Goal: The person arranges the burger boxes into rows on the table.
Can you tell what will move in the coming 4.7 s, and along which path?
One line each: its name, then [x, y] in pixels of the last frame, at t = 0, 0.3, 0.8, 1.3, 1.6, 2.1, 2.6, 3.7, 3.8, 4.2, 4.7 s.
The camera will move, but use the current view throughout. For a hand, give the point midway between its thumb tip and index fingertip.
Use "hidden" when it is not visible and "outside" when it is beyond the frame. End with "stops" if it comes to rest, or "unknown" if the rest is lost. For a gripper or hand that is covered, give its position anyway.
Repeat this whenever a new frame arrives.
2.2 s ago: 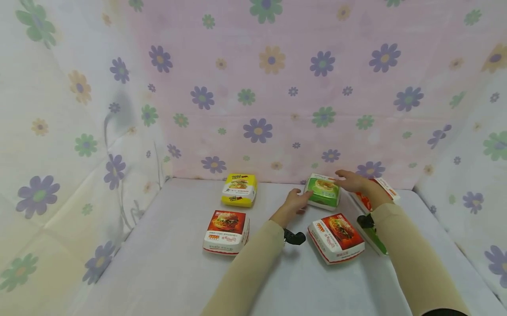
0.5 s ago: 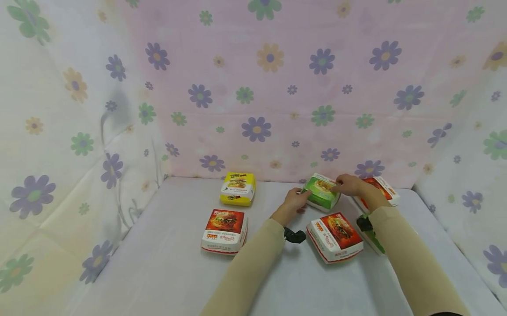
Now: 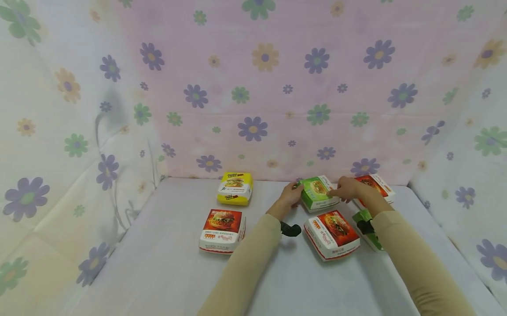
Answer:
left hand: [294, 183] [292, 183] [297, 191] [300, 194] [299, 195] [297, 194] [293, 191] [293, 197] [292, 197] [293, 194] [293, 191]
right hand: [327, 197] [329, 193] [325, 178] [322, 181] [323, 182] [324, 188] [324, 195] [321, 188] [322, 189] [323, 199] [323, 203]

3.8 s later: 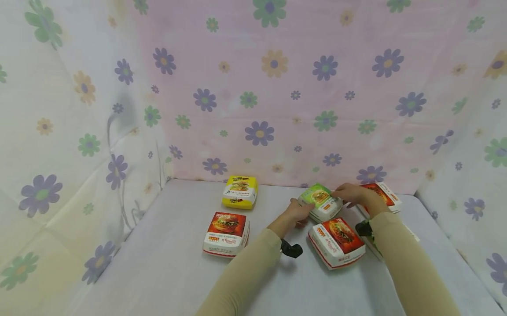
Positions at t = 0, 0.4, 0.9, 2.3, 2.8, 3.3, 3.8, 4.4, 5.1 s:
green and white burger box: [321, 203] [320, 202] [319, 202] [304, 188] [291, 187] [288, 190] [289, 193] stops
left hand: [297, 202] [298, 199] [298, 196] [286, 183] [274, 183] [272, 187] [271, 191] [270, 193] [270, 182]
right hand: [327, 195] [328, 205] [328, 209] [310, 195] [299, 194] [295, 196] [296, 198] [296, 200] [305, 193]

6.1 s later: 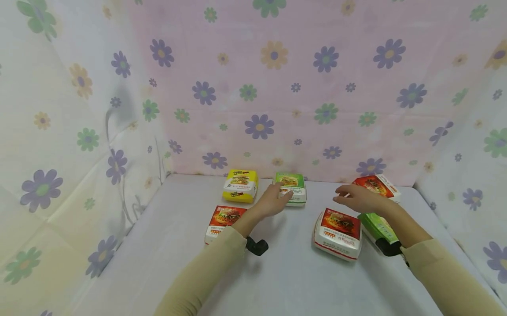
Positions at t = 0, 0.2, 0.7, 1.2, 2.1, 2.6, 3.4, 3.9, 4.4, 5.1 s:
red and white burger box: [338, 233] [338, 233] [338, 233] [338, 233] [339, 234] [337, 234] [337, 234] [330, 232] [317, 229] [300, 228]
left hand: [283, 188] [288, 195] [298, 211] [309, 219] [315, 226] [313, 236] [313, 236] [307, 231] [296, 227] [279, 225]
right hand: [328, 197] [333, 203] [348, 215] [352, 224] [352, 231] [346, 226] [347, 228] [339, 228] [328, 226] [310, 226]

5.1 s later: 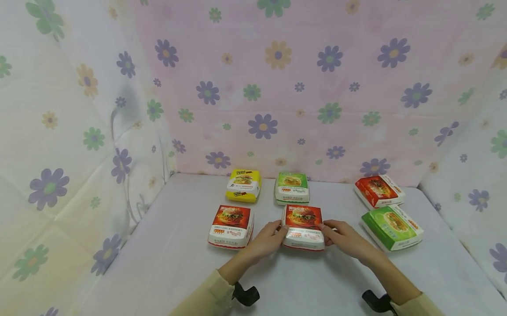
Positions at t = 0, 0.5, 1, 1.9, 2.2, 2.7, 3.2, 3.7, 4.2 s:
red and white burger box: [303, 227] [296, 228] stops
left hand: [282, 225] [275, 225] [273, 226] [272, 227] [273, 227] [273, 230] [271, 226] [276, 222] [298, 212]
right hand: [313, 225] [306, 227] [303, 228] [303, 230] [303, 230] [304, 230] [312, 231] [320, 233] [337, 219]

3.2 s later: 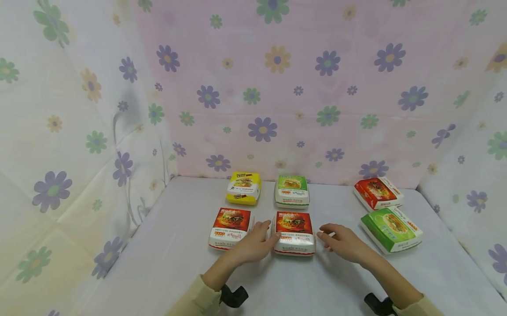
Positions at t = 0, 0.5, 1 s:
left hand: [271, 228] [277, 224] [298, 214]
right hand: [312, 233] [320, 235] [336, 221]

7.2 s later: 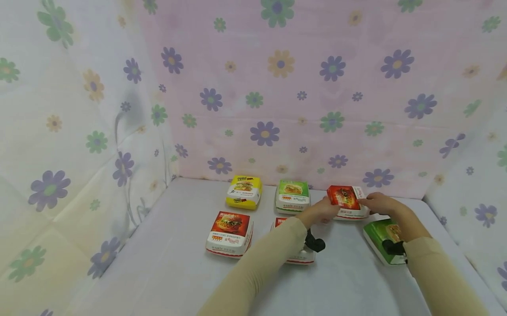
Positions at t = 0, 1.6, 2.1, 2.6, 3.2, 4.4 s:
left hand: [331, 205] [330, 206] [331, 205] [339, 213] [334, 204] [335, 201]
right hand: [357, 201] [362, 201] [362, 196] [358, 198] [360, 205] [369, 208]

